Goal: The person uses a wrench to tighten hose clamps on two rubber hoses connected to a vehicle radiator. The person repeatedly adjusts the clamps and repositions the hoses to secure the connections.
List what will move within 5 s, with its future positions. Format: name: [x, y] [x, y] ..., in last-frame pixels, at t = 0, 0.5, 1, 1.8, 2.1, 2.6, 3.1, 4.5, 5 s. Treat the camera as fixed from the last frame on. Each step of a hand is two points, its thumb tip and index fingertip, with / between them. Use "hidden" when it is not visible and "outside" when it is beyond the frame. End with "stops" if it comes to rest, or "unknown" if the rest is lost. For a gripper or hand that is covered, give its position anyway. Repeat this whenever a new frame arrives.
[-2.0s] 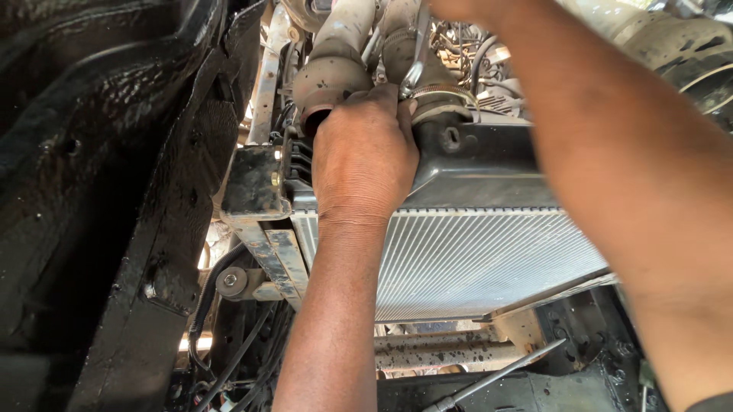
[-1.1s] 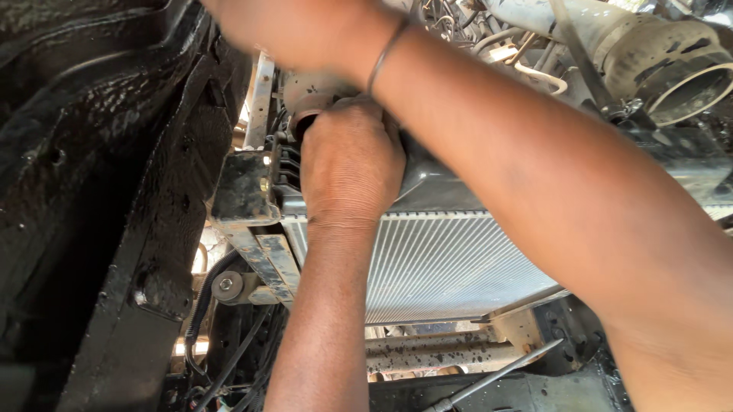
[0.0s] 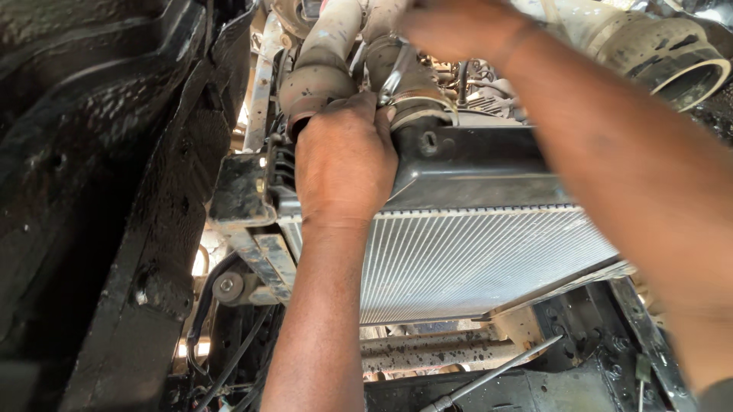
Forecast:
silver offset ring wrench: [403, 59] [418, 146] [386, 66] [232, 120] [383, 71] [454, 124] hidden [438, 79] [232, 81]
left hand: [390, 107]/[373, 119] [384, 109]/[369, 111] [390, 112]/[375, 126] [387, 114]/[373, 124] [387, 110]/[372, 125] [386, 109]/[369, 125] [378, 116]/[365, 123] [383, 108]/[369, 124] [376, 116]/[370, 126]
right hand: [412, 23]/[426, 35] [437, 212]/[427, 182] [352, 11]/[362, 18] [317, 131]/[290, 107] [352, 31]/[360, 30] [505, 192]/[504, 154] [294, 52]/[291, 24] [469, 75]/[485, 58] [322, 132]/[298, 77]

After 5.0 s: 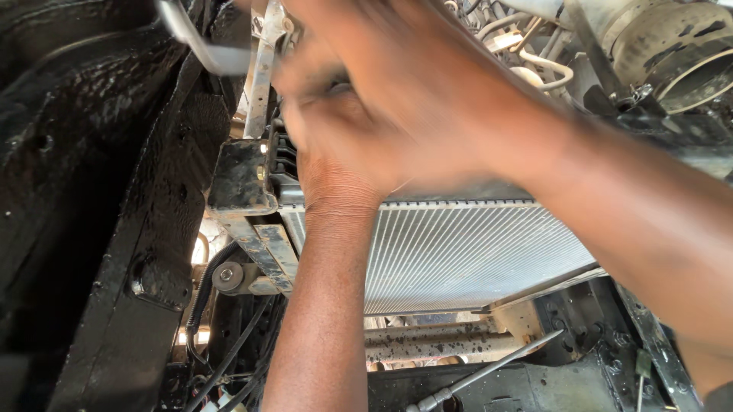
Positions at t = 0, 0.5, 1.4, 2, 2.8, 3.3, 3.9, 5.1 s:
silver offset ring wrench: [223, 59] [458, 69] [431, 58] [230, 106] [421, 58] [448, 69] hidden hidden
left hand: [378, 101]/[372, 111] [390, 93]/[374, 110] [396, 90]/[378, 111] [373, 91]/[371, 102] [400, 97]/[382, 110] [399, 98]/[384, 102] [391, 100]/[387, 93] [387, 100]/[381, 87]
right hand: [319, 117]/[295, 56] [509, 88]/[526, 67] [481, 33]/[509, 33] [266, 119]/[296, 90] [437, 26]/[452, 27] [467, 120]/[505, 59] [452, 118]/[453, 97] [446, 47]/[450, 47]

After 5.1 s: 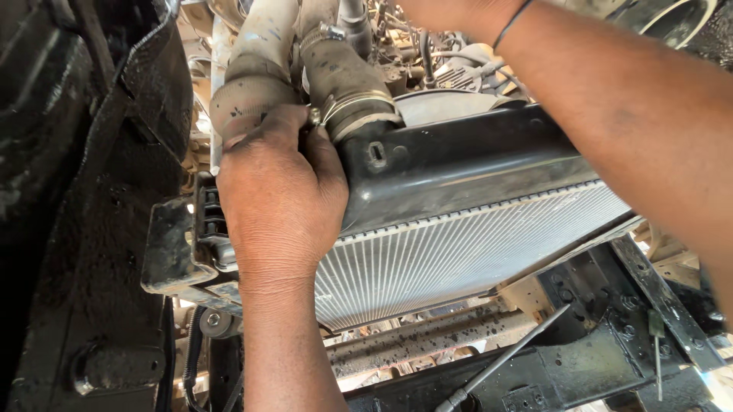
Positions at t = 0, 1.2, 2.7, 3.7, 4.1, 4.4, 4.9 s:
silver offset ring wrench: hidden [570, 67] [476, 47] [400, 105] [394, 158] [145, 271] [350, 51]
brass wire hose clamp: [357, 102] [351, 123] [332, 132] [358, 129] [367, 117] [373, 107] [369, 111]
left hand: [313, 129]/[305, 115] [319, 141]/[312, 118] [315, 137]/[308, 124] [346, 127]/[318, 143] [337, 122]/[311, 146] [303, 113]/[272, 106] [345, 117]/[309, 139]
right hand: [382, 43]/[388, 39] [404, 74]/[410, 29] [331, 112]/[302, 101] [453, 107]/[436, 91] [488, 179]/[461, 176] [185, 265]/[168, 227] [360, 6]/[382, 15]

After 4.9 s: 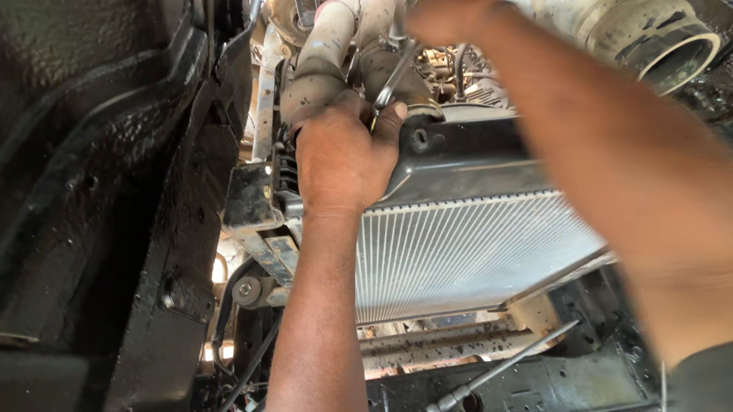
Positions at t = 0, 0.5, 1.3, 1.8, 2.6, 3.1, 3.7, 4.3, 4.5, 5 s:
silver offset ring wrench: [400, 69] [375, 121] [467, 112] [376, 98] [217, 123] [460, 102] [377, 102] [439, 96] [419, 94] [422, 94]
left hand: [402, 109]/[369, 126] [387, 117]/[359, 112] [392, 109]/[357, 122] [399, 110]/[365, 124] [389, 125]/[366, 124] [400, 111]/[359, 125] [402, 117]/[366, 123] [407, 112]/[372, 131] [408, 111]/[377, 129] [397, 110]/[379, 118]
right hand: [414, 33]/[431, 42] [344, 181]/[312, 148] [525, 143]/[558, 135] [290, 41]/[290, 37] [305, 143]/[361, 162] [502, 84]/[569, 102] [338, 68]/[353, 69] [446, 112]/[480, 99] [442, 112]/[453, 115] [443, 111]/[449, 107]

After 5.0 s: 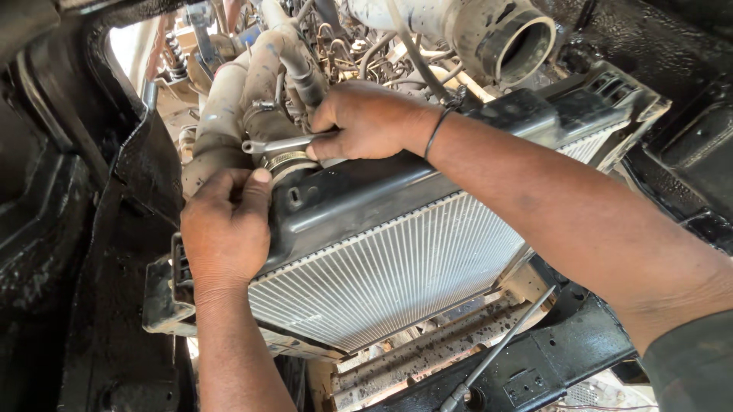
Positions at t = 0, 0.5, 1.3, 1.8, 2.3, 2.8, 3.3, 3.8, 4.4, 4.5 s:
silver offset ring wrench: [292, 143] [298, 125] [279, 127] [286, 137] [282, 144] [285, 150] [289, 142] [281, 157] [239, 288] [101, 370]
brass wire hose clamp: [287, 159] [289, 157] [275, 177] [277, 180] [285, 173] [283, 175] [278, 175] [282, 178] stops
left hand: [263, 173]/[255, 181] [258, 177]/[251, 174] [249, 202]/[239, 190] [252, 208]/[243, 197] [263, 206]/[252, 187] [255, 208]/[252, 189] [251, 205]/[251, 189] [253, 203]/[250, 187] [255, 196]/[245, 186] [259, 202]/[232, 181]
right hand: [316, 152]/[326, 143] [313, 143]/[324, 128] [304, 134]/[320, 133] [322, 138]/[287, 128] [317, 135]/[284, 133] [323, 139]/[284, 143] [320, 139]/[287, 139] [319, 137]/[282, 150] [309, 366]/[231, 345] [150, 367]/[78, 377]

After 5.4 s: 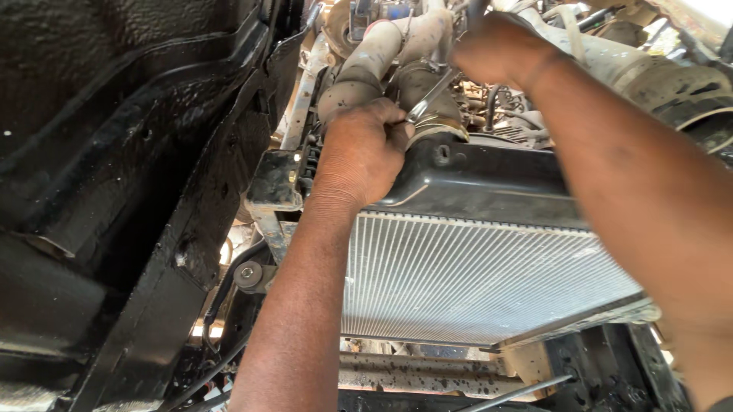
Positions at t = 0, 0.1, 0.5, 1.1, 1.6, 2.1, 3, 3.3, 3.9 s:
silver offset ring wrench: [439, 87] [443, 94] [424, 157] [436, 94] [440, 151] [414, 101] [509, 106] [516, 111] [509, 104]
brass wire hose clamp: [439, 124] [437, 126] [439, 129] [441, 127] [446, 122] [434, 126] [453, 138] stops
left hand: [408, 127]/[405, 120] [408, 127]/[404, 120] [406, 132]/[400, 124] [412, 129]/[407, 126] [412, 127]/[407, 121] [413, 127]/[410, 125] [443, 137]/[414, 128] [460, 144]/[399, 119] [453, 126]/[401, 123]
right hand: [450, 39]/[469, 58] [476, 48]/[497, 69] [423, 238]/[403, 217] [456, 55]/[470, 61] [477, 240]/[447, 183] [377, 47]/[383, 45] [558, 82]/[569, 100] [563, 80]/[573, 102] [553, 75]/[559, 89]

